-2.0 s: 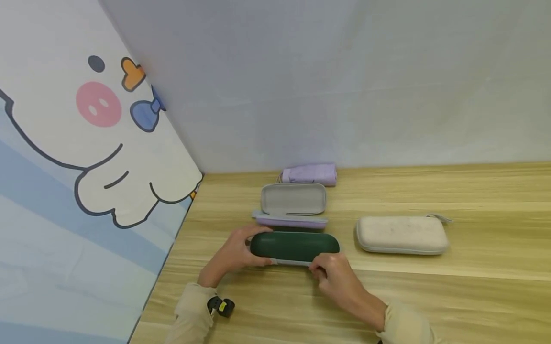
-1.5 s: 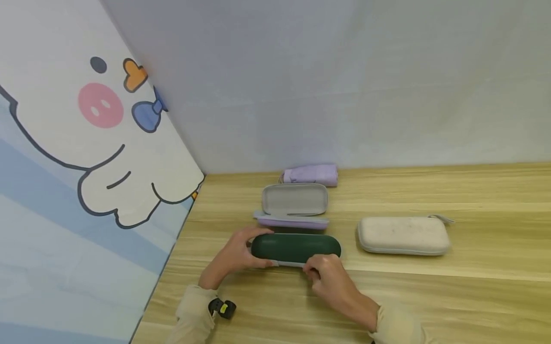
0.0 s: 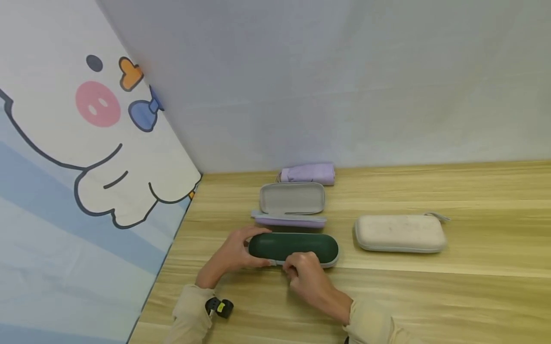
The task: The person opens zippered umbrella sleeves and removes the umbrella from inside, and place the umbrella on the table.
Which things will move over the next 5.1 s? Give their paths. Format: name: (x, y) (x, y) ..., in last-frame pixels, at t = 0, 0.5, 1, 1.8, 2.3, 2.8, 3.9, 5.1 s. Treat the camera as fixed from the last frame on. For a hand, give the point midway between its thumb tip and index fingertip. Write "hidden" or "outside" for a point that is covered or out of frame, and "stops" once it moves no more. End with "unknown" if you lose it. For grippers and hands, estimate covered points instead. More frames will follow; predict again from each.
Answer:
dark green zippered case: (293, 248) (293, 248) (294, 248) (289, 254) (292, 261) (294, 266) stops
left hand: (270, 243) (270, 243) (271, 243) (261, 247) (257, 259) (258, 264) stops
right hand: (284, 263) (278, 264) (277, 262) (310, 235) (307, 244) (305, 250) (304, 248) (306, 244)

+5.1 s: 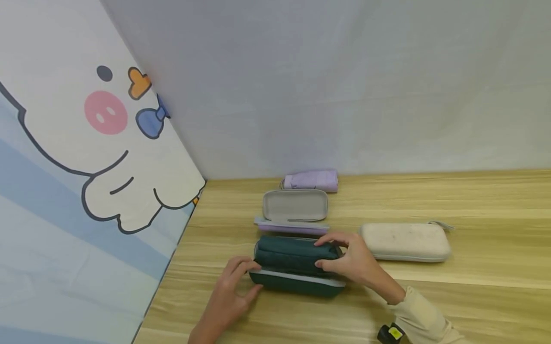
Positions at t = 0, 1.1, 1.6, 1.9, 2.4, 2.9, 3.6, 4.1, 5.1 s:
dark green folded umbrella: (298, 256) (331, 260) (373, 272) (392, 284) (403, 296) stops
left hand: (259, 271) (256, 270) (256, 271) (253, 273) (253, 274) (257, 272) (279, 251) (316, 236) (365, 229)
right hand: (309, 250) (350, 256) (392, 271) (409, 281) (419, 290) (411, 289) (430, 274) (451, 245) (427, 227)

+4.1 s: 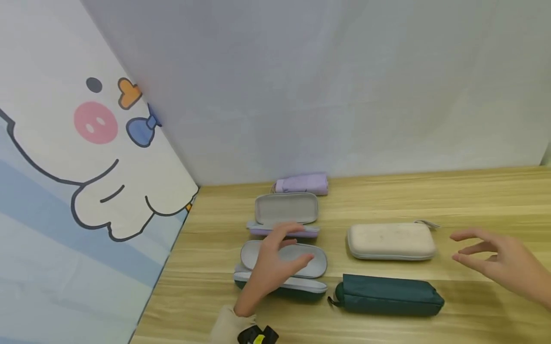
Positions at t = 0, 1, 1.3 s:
left hand: (304, 237) (353, 229) (356, 233)
right hand: (437, 242) (415, 225) (412, 225)

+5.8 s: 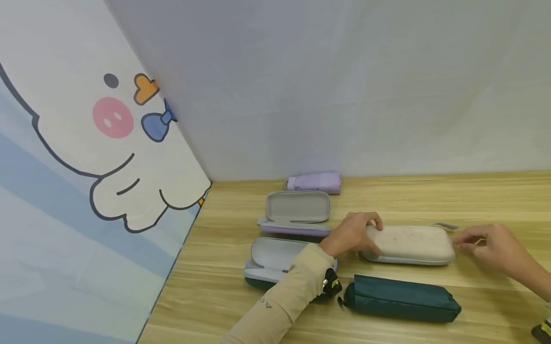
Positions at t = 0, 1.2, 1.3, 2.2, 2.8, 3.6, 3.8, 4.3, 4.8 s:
right hand: (443, 240) (447, 252) (447, 252) (447, 257) (445, 265) (439, 267) (437, 266) (431, 266) (425, 267)

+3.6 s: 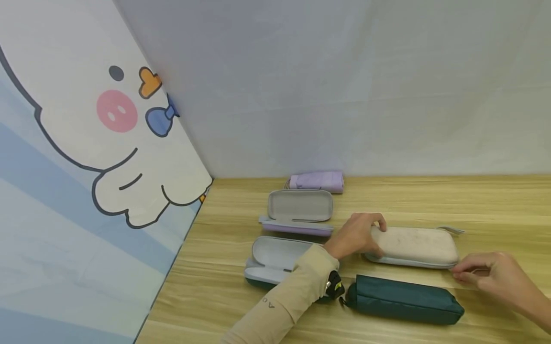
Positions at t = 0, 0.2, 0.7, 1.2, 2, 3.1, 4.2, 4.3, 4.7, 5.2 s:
beige zippered case: (411, 247) (410, 246) (409, 246) (410, 248) (410, 247) (409, 247) (410, 246) (411, 245) (404, 238) (404, 236)
right hand: (440, 269) (438, 268) (433, 268) (427, 268) (411, 268) (400, 263) (385, 262) (385, 261) (389, 255) (392, 253)

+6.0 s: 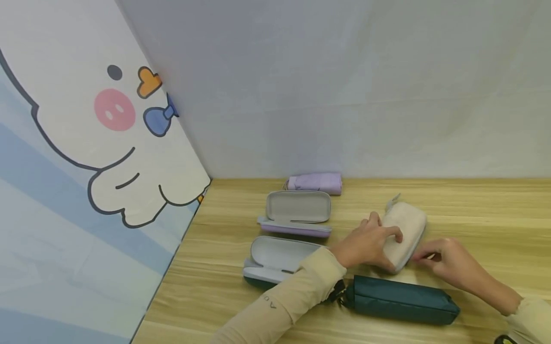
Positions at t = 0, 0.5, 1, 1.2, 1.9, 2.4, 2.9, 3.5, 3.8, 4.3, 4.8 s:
left hand: (388, 252) (388, 249) (389, 247) (390, 247) (394, 247) (388, 243) (388, 233) (391, 237) (395, 238) (381, 230) (375, 232)
right hand: (401, 255) (402, 257) (403, 256) (404, 257) (405, 264) (403, 265) (404, 266) (418, 264) (428, 257) (431, 245) (427, 234)

